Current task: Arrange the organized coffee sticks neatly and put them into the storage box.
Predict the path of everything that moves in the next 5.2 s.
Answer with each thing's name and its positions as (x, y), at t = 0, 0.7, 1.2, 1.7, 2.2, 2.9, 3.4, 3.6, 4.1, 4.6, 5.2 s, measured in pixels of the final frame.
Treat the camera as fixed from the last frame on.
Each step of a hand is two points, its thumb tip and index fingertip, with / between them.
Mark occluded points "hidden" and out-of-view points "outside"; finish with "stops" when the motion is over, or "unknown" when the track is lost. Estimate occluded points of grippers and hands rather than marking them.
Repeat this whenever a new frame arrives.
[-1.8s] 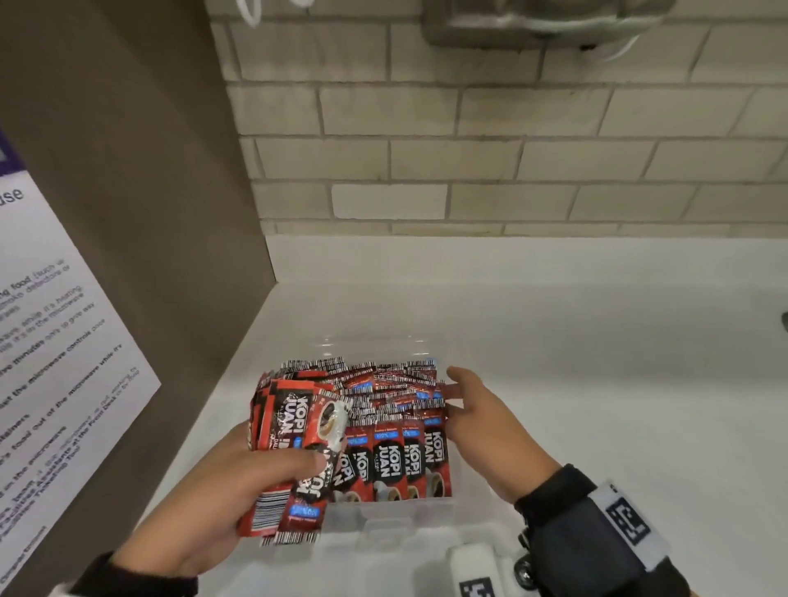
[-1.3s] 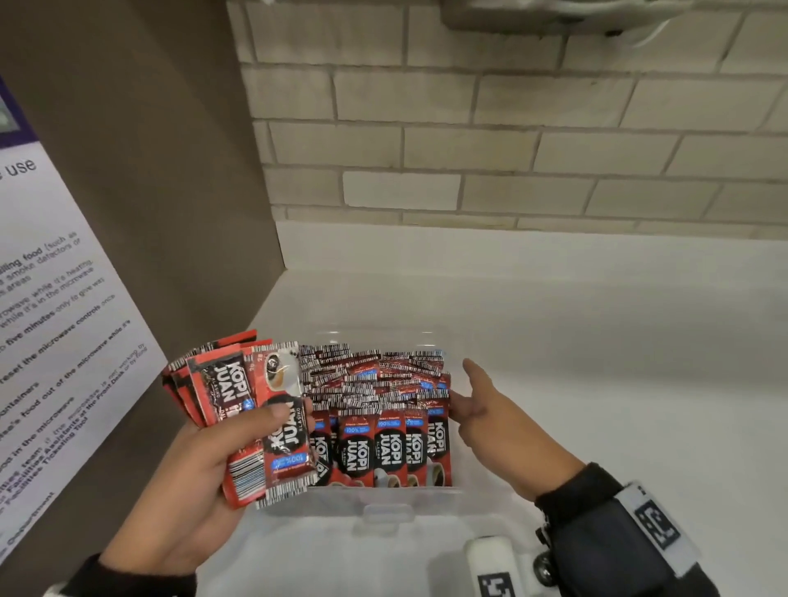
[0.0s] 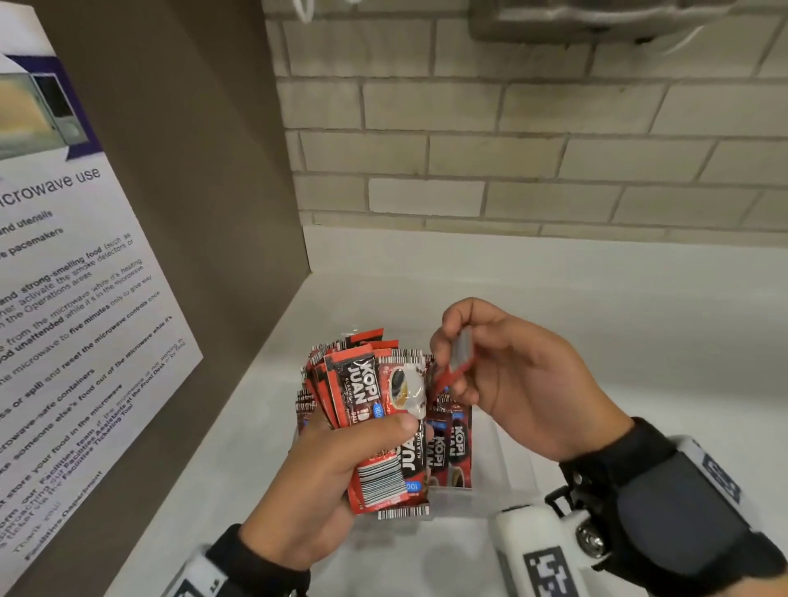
bunch of red coffee sticks: (372, 418) (338, 411) (345, 414) (286, 395) (278, 400) (300, 401) (376, 409) (370, 409) (371, 414) (341, 407) (331, 402)
red Kopi Juan coffee stick: (456, 359) (445, 362) (456, 340) (492, 408) (465, 450) (460, 454) (466, 449) stops
red Kopi Juan coffee stick: hidden hidden hidden hidden hidden hidden hidden hidden (407, 383) (442, 336) (507, 348)
red Kopi Juan coffee stick: hidden hidden hidden hidden hidden hidden hidden hidden (442, 460) (400, 451) (386, 448)
left hand: (419, 449)/(422, 392) (384, 457)/(395, 387) (380, 470)/(401, 386) (323, 402)/(339, 371) (315, 405)/(328, 359) (352, 405)/(353, 362) (423, 428)/(428, 371) (425, 427)/(422, 376) (445, 432)/(439, 387) (398, 451)/(411, 375) (380, 459)/(392, 372)
right hand: (454, 342)/(454, 332) (456, 383)/(449, 357) (477, 328)/(471, 318) (491, 374)/(481, 362) (459, 417)/(460, 394) (451, 427)/(459, 388) (375, 388)/(407, 348) (375, 368)/(413, 339) (390, 350)/(419, 341) (483, 285)/(486, 286) (513, 327)/(493, 298)

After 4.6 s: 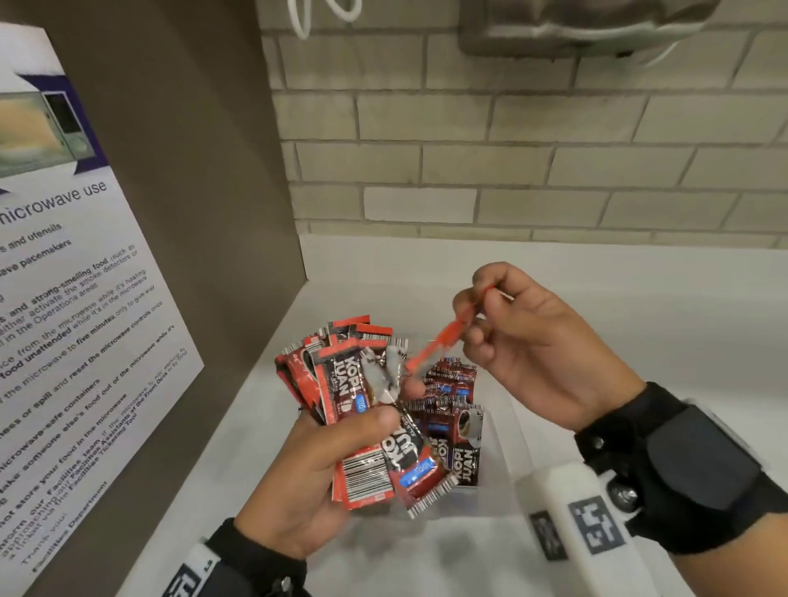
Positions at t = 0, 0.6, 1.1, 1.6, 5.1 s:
bunch of red coffee sticks: (348, 409) (338, 405) (313, 399) (291, 394) hidden
red Kopi Juan coffee stick: (443, 338) (504, 349) (504, 338) (502, 342) (488, 388)
red Kopi Juan coffee stick: (406, 449) (392, 447) (365, 437) (343, 428) hidden
left hand: (406, 449)/(414, 377) (389, 457)/(394, 375) unknown
right hand: (481, 288)/(484, 289) (509, 329)/(490, 301) (521, 308)/(494, 299) (518, 309)/(489, 306) (491, 366)/(496, 363)

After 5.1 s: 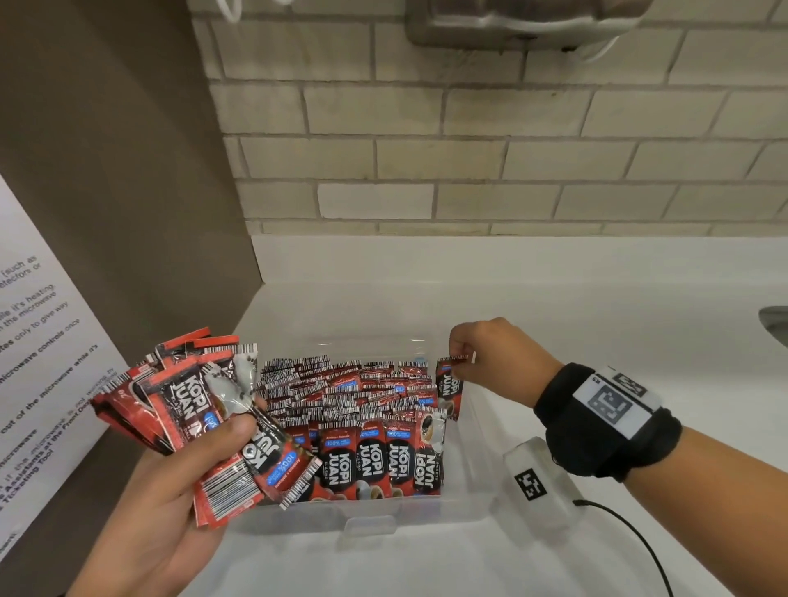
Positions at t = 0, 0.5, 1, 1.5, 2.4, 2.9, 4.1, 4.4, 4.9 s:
bunch of red coffee sticks: hidden (297, 413) (305, 408) (319, 412) (266, 398) (235, 400) (268, 403) stops
red Kopi Juan coffee stick: (449, 388) (449, 402) (450, 423) (450, 457) stops
red Kopi Juan coffee stick: hidden (355, 442) (380, 377) (397, 377) (458, 341) (459, 347) (447, 381) (443, 393) (443, 395)
right hand: (452, 365)/(456, 361) (348, 423)/(362, 380) (365, 388)/(370, 348) (405, 332)/(401, 305) (464, 319)/(461, 295) (468, 327)/(468, 316) (438, 394)/(428, 367) (439, 407)/(423, 379) (441, 400)/(425, 387)

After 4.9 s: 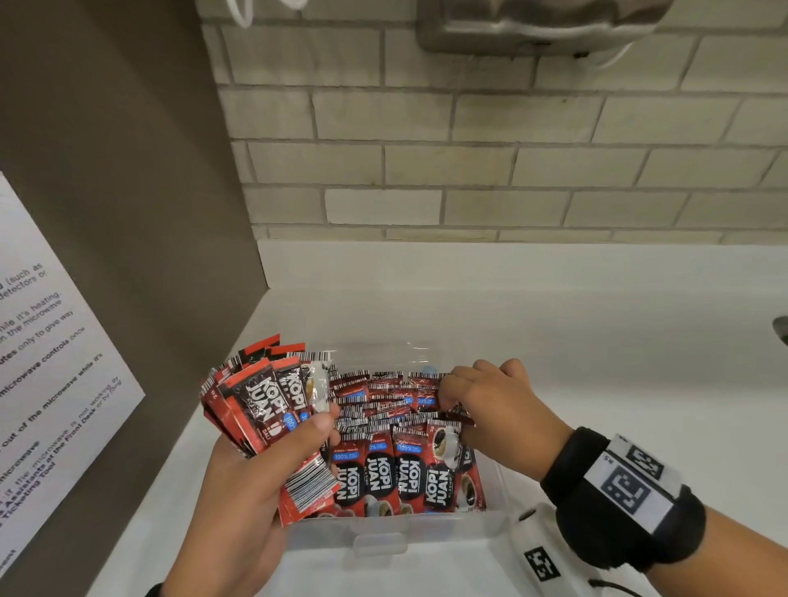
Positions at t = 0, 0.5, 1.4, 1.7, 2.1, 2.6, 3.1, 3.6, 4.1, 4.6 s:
bunch of red coffee sticks: (276, 420) (272, 419) (270, 421) (264, 420) (260, 421) (257, 423) (245, 423) (249, 424) (248, 425) (242, 427)
red Kopi Juan coffee stick: (442, 468) (442, 468) (442, 468) (455, 466) (424, 469) (451, 466) (435, 459) (430, 470) (456, 469) (451, 456)
right hand: (451, 411)/(434, 398) (452, 407)/(433, 383) (464, 397)/(446, 392) (451, 415)/(450, 403) (433, 422)/(425, 415) (467, 401)/(447, 400) (450, 412)/(444, 415) (452, 388)/(431, 394) (457, 423)/(460, 412) (456, 409)/(454, 406)

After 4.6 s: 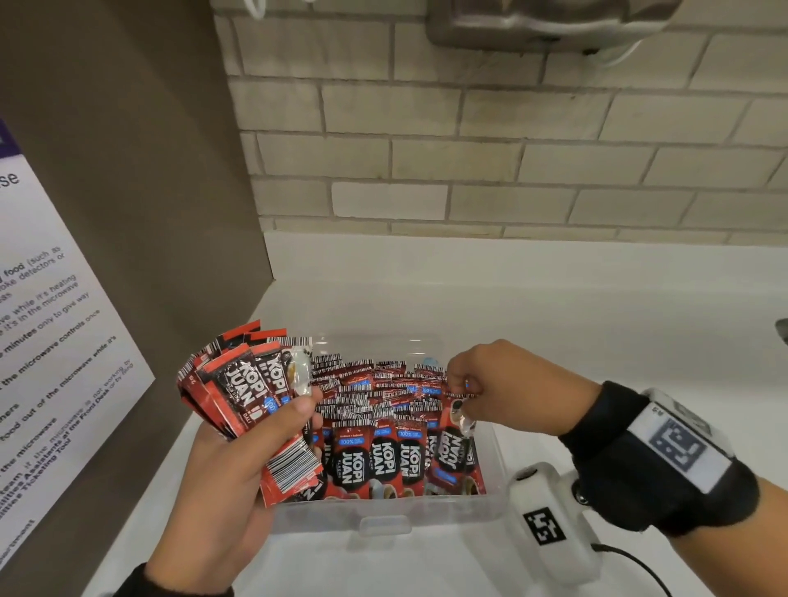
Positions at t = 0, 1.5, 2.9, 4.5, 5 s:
left hand: (314, 459)/(312, 366) (317, 461)/(314, 369) (307, 459)/(304, 365) (313, 408)/(294, 359) (320, 414)/(307, 373)
right hand: (459, 399)/(457, 396) (467, 404)/(437, 393) (448, 388)/(437, 361) (447, 367)/(443, 369) (469, 351)/(460, 351)

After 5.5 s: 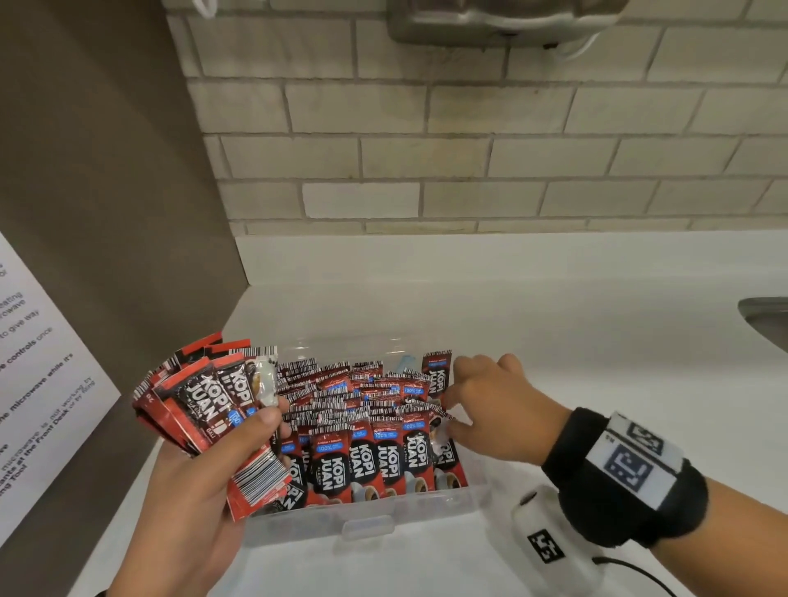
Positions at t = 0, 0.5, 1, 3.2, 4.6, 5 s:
red Kopi Juan coffee stick: (436, 375) (436, 375) (436, 375) (436, 375) (439, 401) (439, 397)
left hand: (311, 391)/(280, 446) (283, 478)/(275, 377) (275, 485)/(281, 383) unknown
right hand: (435, 416)/(434, 404) (433, 395)/(420, 387) (421, 392)/(426, 374) (432, 448)/(421, 419) (431, 416)/(431, 339) (437, 403)/(431, 332)

